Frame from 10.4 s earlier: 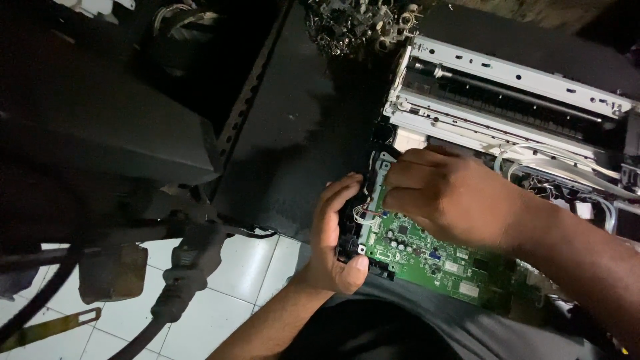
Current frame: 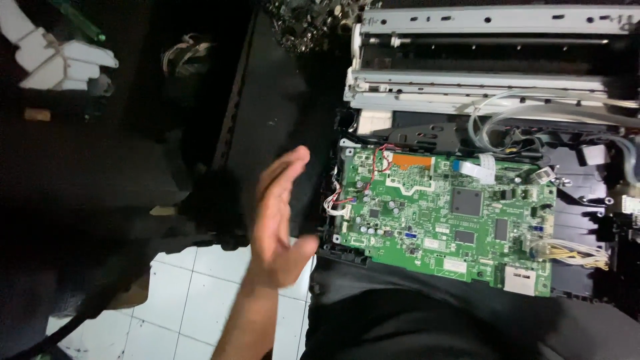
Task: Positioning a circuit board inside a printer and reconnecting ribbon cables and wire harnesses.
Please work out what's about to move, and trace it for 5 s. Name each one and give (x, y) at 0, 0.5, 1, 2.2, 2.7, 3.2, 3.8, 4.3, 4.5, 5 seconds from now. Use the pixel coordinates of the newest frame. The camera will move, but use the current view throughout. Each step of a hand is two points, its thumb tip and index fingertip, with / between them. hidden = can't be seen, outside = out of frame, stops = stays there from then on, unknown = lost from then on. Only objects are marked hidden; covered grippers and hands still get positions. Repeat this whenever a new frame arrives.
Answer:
white wire harness with white plug: (578, 250) (578, 250) (578, 250) (596, 259) (588, 264) (621, 257) (559, 249) (555, 247) stops
yellow wire harness with blue plug: (582, 260) (582, 260) (582, 260) (596, 265) (593, 274) outside (610, 283) (607, 278) (603, 277) (604, 286)
left hand: (312, 237)/(304, 167) (319, 266)/(281, 173) (256, 247)/(232, 180) (326, 226)/(268, 175) (327, 227)/(268, 176) (330, 229)/(273, 175) (329, 229)/(279, 172) stops

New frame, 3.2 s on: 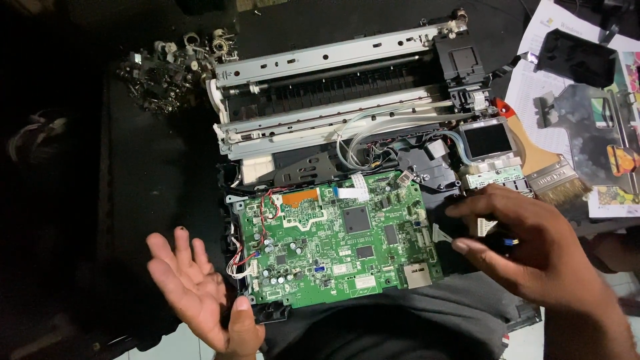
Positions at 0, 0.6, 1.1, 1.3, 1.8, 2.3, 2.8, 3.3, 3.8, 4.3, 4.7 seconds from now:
white wire harness with white plug: (478, 229) (440, 235) (438, 234) (437, 233) (437, 235) (437, 235) (435, 236) (435, 236) (436, 237) (443, 234) (443, 234)
yellow wire harness with blue plug: (506, 241) (480, 251) (477, 248) (476, 247) (478, 255) (479, 257) (480, 261) (474, 258) (468, 252) (461, 245) (456, 239)
left hand: (238, 295)/(152, 264) (238, 295)/(163, 255) (238, 299)/(167, 251) stops
right hand: (454, 242)/(450, 218) (474, 244)/(432, 234) (449, 244)/(433, 229) (457, 238)/(432, 226) (454, 235)/(434, 228) (464, 239)/(437, 229) (467, 236)/(436, 233) (459, 243)/(434, 235) (456, 247)/(435, 240) (438, 256)/(434, 230) (457, 241)/(456, 247)

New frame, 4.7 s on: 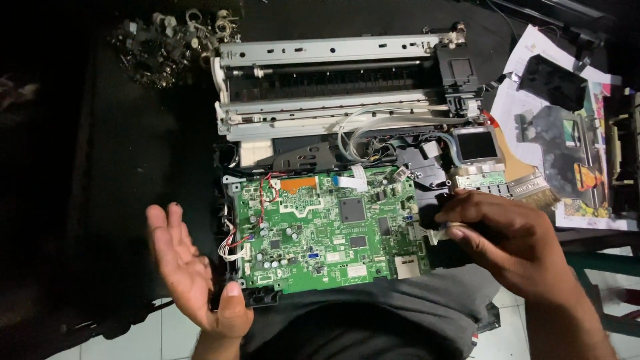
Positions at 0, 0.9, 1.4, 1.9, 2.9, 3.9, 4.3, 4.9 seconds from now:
yellow wire harness with blue plug: (447, 232) (457, 228) (447, 223) (464, 222) (446, 223) (420, 221) stops
left hand: (231, 282)/(160, 228) (387, 261)/(400, 233) (393, 224)/(416, 220) (452, 217)/(454, 215) (425, 245)/(426, 199) (219, 280)/(194, 270) (226, 279)/(193, 268) (225, 284)/(187, 272)
right hand: (449, 233)/(446, 239) (485, 244)/(471, 236) (464, 242)/(459, 215) (456, 235)/(459, 233) (464, 218)/(469, 217) (428, 235)/(428, 231) (424, 237)/(423, 232) (420, 237)/(424, 235)

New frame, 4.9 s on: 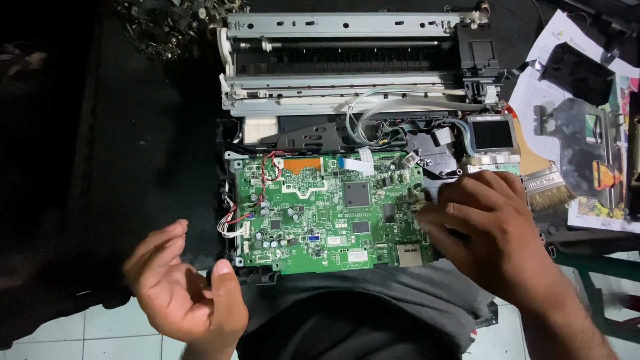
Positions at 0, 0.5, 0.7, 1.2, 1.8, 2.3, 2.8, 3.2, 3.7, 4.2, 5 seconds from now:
yellow wire harness with blue plug: (420, 207) (430, 208) (430, 208) (429, 198) (435, 192) (435, 193) (433, 199) stops
thin dark cable with small white plug: hidden hidden hidden hidden hidden hidden (444, 179) (442, 186) (442, 188) (461, 200) (445, 208)
left hand: (217, 259)/(179, 243) (208, 272)/(164, 256) (207, 265)/(169, 251) (203, 263)/(172, 251) (202, 262)/(172, 249) (203, 263)/(176, 250) (200, 268)/(174, 256) (211, 269)/(186, 256) (208, 272)/(183, 260) (211, 272)/(191, 263) (212, 271)/(192, 261)
right hand: (420, 224)/(425, 222) (436, 232)/(436, 214) (443, 216)/(439, 195) (437, 205)/(430, 196) (433, 204)/(428, 193) (433, 202)/(427, 193) (454, 196)/(441, 172) (446, 204)/(432, 191) (459, 193)/(452, 193) (468, 211)/(458, 201) (445, 223)/(443, 218)

